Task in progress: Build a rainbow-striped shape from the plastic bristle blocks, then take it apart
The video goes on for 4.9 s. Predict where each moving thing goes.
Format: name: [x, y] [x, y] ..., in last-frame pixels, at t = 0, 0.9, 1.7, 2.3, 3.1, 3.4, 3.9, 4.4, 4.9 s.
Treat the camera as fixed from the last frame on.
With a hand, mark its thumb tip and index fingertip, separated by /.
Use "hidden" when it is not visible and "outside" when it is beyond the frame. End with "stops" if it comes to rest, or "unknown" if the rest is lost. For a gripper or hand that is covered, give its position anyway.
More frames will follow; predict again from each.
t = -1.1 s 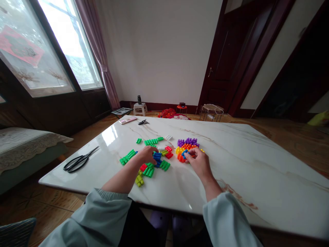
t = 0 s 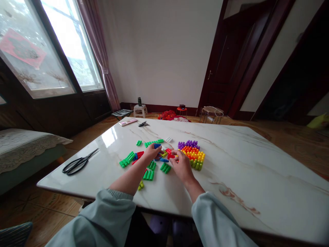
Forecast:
blue bristle block: hidden hidden hidden [180, 171] [177, 168] [178, 167] [179, 166] [181, 164] [181, 164]
blue bristle block: [157, 146] [188, 149] [185, 163] [183, 168] [181, 166] [181, 165] [181, 166] [183, 164] [183, 164]
left hand: [162, 146]/[162, 147] [186, 147]/[189, 146] [174, 165]/[175, 163] [176, 167]/[178, 161] [176, 166]/[180, 158] [176, 168]/[178, 161] [177, 167]/[178, 164] [180, 165]/[180, 163] [180, 165]/[180, 163]
right hand: [171, 157]/[170, 152] [185, 149]/[185, 147] [188, 165]/[186, 162] [184, 169]/[182, 169] [180, 167]/[180, 165] [181, 167]/[179, 164] [196, 155]/[194, 154] [195, 157]/[194, 156] [191, 163]/[189, 161]

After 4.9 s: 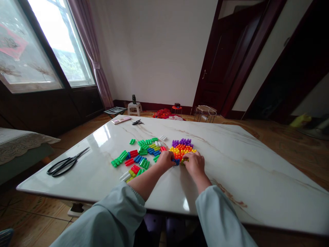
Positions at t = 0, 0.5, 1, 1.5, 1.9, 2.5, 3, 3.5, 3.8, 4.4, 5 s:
blue bristle block: [138, 159] [138, 159] [138, 159] [138, 159] [138, 159] [139, 158] [140, 159] [153, 157] [165, 155] [183, 157] [182, 163]
left hand: [174, 163]/[174, 161] [172, 164]/[172, 161] [173, 165]/[173, 162] [173, 165]/[173, 162] [173, 164]/[172, 159] [138, 160]/[140, 156] [138, 163]/[142, 157] [138, 156]/[141, 152] [166, 155]/[166, 148] [172, 160]/[172, 154] [173, 165]/[175, 160]
right hand: [185, 161]/[183, 159] [185, 160]/[184, 157] [194, 166]/[199, 161] [190, 164]/[196, 157] [192, 161]/[198, 156] [175, 178]/[175, 175] [173, 176]/[172, 172] [172, 176]/[170, 172] [167, 159]/[168, 154] [184, 158]/[183, 156] [184, 165]/[182, 161]

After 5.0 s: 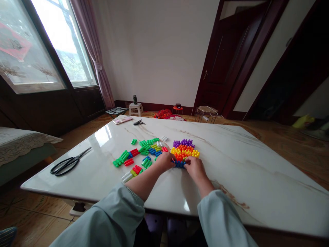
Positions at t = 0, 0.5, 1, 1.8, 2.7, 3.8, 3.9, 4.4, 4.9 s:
blue bristle block: [146, 159] [146, 159] [147, 157] [173, 154] [188, 165] [183, 165] stops
left hand: [174, 166]/[176, 161] [170, 163]/[173, 159] [150, 161]/[148, 153] [174, 151]/[171, 150] [170, 159]/[172, 155] [175, 163]/[172, 156] [173, 161]/[170, 154] [169, 157]/[167, 153] [177, 164]/[179, 156]
right hand: [185, 165]/[183, 162] [181, 164]/[179, 161] [182, 161]/[182, 160] [172, 155]/[174, 150] [190, 165]/[190, 164] [186, 163]/[187, 160] [186, 161]/[187, 159] [184, 152]/[183, 151] [186, 159]/[183, 157]

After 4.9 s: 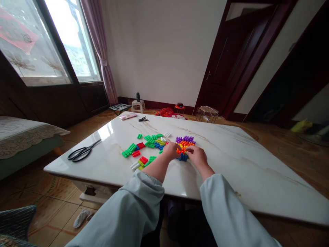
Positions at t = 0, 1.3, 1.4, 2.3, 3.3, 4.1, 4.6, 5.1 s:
long blue bristle block: [157, 145] [157, 145] [157, 145] [157, 145] [157, 145] [156, 142] [167, 138] [180, 138]
left hand: [179, 157]/[181, 150] [178, 157]/[178, 154] [178, 158]/[178, 154] [174, 156]/[175, 152] [175, 152]/[173, 150] [157, 145]/[156, 140] [164, 137]/[170, 137] [177, 137]/[179, 139]
right hand: [187, 153]/[185, 151] [184, 157]/[181, 154] [184, 157]/[181, 154] [186, 159]/[184, 155] [185, 156]/[185, 154] [179, 152]/[178, 152] [175, 146]/[175, 144] [181, 141]/[181, 141]

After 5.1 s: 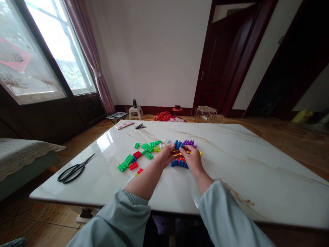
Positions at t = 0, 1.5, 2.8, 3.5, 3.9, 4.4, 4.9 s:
long blue bristle block: [179, 145] [194, 165] hidden [192, 166] stops
blue bristle block: hidden hidden [162, 151] [180, 148] [184, 148] [185, 148] [187, 144]
left hand: [176, 144]/[178, 145] [170, 151]/[172, 150] [164, 153]/[164, 150] [181, 144]/[181, 149] [187, 147]/[185, 150] [186, 146]/[186, 150] [185, 146]/[185, 143]
right hand: [180, 148]/[180, 147] [198, 166]/[198, 163] [182, 159]/[183, 159] [183, 149]/[183, 149] [184, 149]/[185, 148] [186, 147]/[186, 146] [186, 146]/[186, 143]

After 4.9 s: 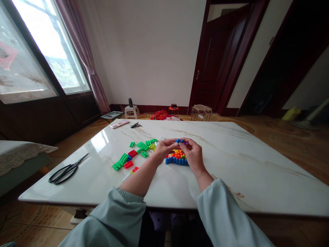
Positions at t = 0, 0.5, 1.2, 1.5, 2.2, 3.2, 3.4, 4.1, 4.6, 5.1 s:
blue bristle block: [180, 141] [179, 143] [179, 144] [192, 144] [194, 161] hidden hidden [195, 161] stops
blue bristle block: [129, 157] [129, 157] [129, 157] [129, 157] [129, 157] hidden hidden hidden [142, 145] [169, 140]
left hand: [179, 143]/[179, 140] [179, 146]/[178, 142] [180, 147]/[180, 145] [171, 146]/[171, 146] [168, 141]/[167, 144] [134, 152]/[131, 146] [130, 159]/[126, 153] [133, 157]/[135, 150] [142, 146]/[142, 141] [169, 142]/[166, 138]
right hand: [180, 143]/[180, 140] [178, 145]/[179, 142] [179, 147]/[180, 145] [193, 143]/[194, 144] [197, 162]/[194, 160] [180, 151]/[178, 148] [176, 152]/[174, 149] [173, 152]/[171, 152] [171, 153]/[169, 152] [171, 143]/[173, 142]

